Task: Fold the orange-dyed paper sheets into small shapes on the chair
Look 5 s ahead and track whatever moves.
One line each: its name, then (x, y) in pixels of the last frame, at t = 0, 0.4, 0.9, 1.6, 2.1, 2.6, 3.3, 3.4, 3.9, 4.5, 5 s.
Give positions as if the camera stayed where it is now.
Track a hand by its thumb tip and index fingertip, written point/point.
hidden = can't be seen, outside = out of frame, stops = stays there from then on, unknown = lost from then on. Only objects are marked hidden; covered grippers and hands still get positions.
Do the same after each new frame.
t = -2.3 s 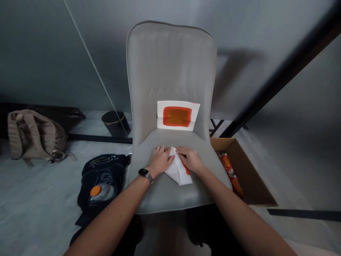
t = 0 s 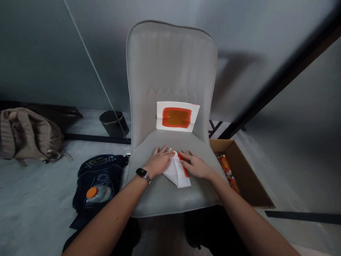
folded orange-dyed paper: (178, 169) (177, 168) (173, 167) (173, 166) (173, 165) (173, 163) (172, 163) (172, 163) (174, 164) stops
left hand: (168, 159)/(177, 154) (164, 160)/(167, 154) (169, 191)/(174, 183) (177, 193)/(176, 182) (176, 188)/(177, 185) (172, 193)/(177, 184) (172, 195)/(176, 182) (171, 195)/(176, 182) (172, 195)/(178, 183) (163, 171)/(162, 162) (161, 165)/(159, 151)
right hand: (180, 161)/(177, 152) (191, 182)/(184, 169) (184, 188)/(179, 186) (184, 181)/(180, 181) (182, 182)/(180, 181) (176, 175)/(175, 173) (175, 172)/(175, 173) (176, 173)/(175, 172) (176, 195)/(179, 173) (177, 157)/(176, 158) (181, 158)/(181, 157)

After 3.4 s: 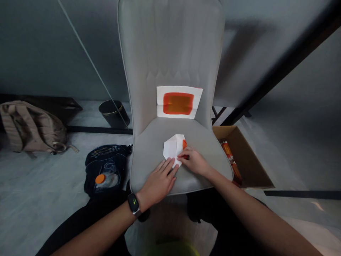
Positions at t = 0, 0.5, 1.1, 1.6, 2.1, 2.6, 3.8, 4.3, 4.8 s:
folded orange-dyed paper: (174, 149) (177, 150) (175, 152) (175, 152) (178, 143) (177, 144) (176, 146) (174, 151) (174, 157)
left hand: (175, 178)/(180, 167) (176, 178)/(181, 168) (166, 157)/(165, 149) (164, 152)/(161, 139) (163, 139)/(157, 135) (165, 143)/(166, 142) (163, 145)/(164, 139) (162, 147)/(165, 148) (157, 156)/(166, 151)
right hand: (179, 159)/(178, 159) (180, 178)/(182, 159) (179, 144)/(179, 145) (183, 144)/(184, 144) (188, 151)/(190, 144) (186, 150)/(188, 148) (186, 146)/(188, 138) (186, 150)/(187, 150) (189, 155)/(182, 153)

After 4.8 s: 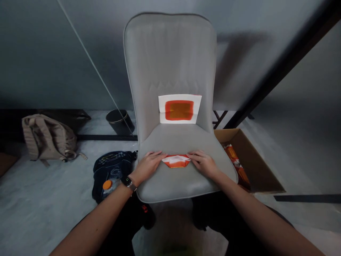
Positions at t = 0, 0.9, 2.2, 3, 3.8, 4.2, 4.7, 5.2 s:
folded orange-dyed paper: (176, 161) (178, 163) (178, 165) (178, 164) (204, 161) (208, 164) (214, 169) (283, 173)
right hand: (191, 159)/(185, 157) (190, 164)/(188, 162) (170, 196)/(177, 165) (174, 187)/(183, 159) (207, 162)/(201, 159) (222, 165)/(220, 166) (223, 168)/(219, 166) (295, 179)/(289, 179)

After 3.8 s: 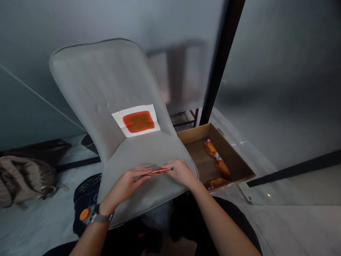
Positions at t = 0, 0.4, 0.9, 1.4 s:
folded orange-dyed paper: (158, 171) (165, 173) (169, 177) (233, 166)
left hand: (151, 176)/(155, 169) (157, 175)/(158, 167) (157, 184)/(161, 179) (224, 168)/(223, 168)
right hand: (164, 171)/(158, 170) (178, 171)/(176, 173) (178, 174)/(175, 173) (242, 170)/(239, 171)

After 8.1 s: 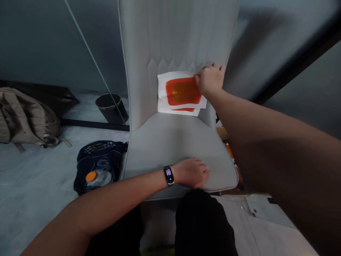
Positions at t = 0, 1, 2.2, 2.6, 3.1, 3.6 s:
white sheet with orange-dyed rectangle: (182, 91) (175, 117) (180, 146) (176, 147) stops
left hand: (204, 180)/(203, 177) (205, 180)/(203, 177) (179, 147)/(174, 133) (175, 159)/(173, 129) (170, 154)/(174, 128) (165, 154)/(169, 129)
right hand: (196, 74)/(198, 79) (184, 127)/(184, 129) (187, 152)/(183, 141) (172, 153)/(170, 129) unknown

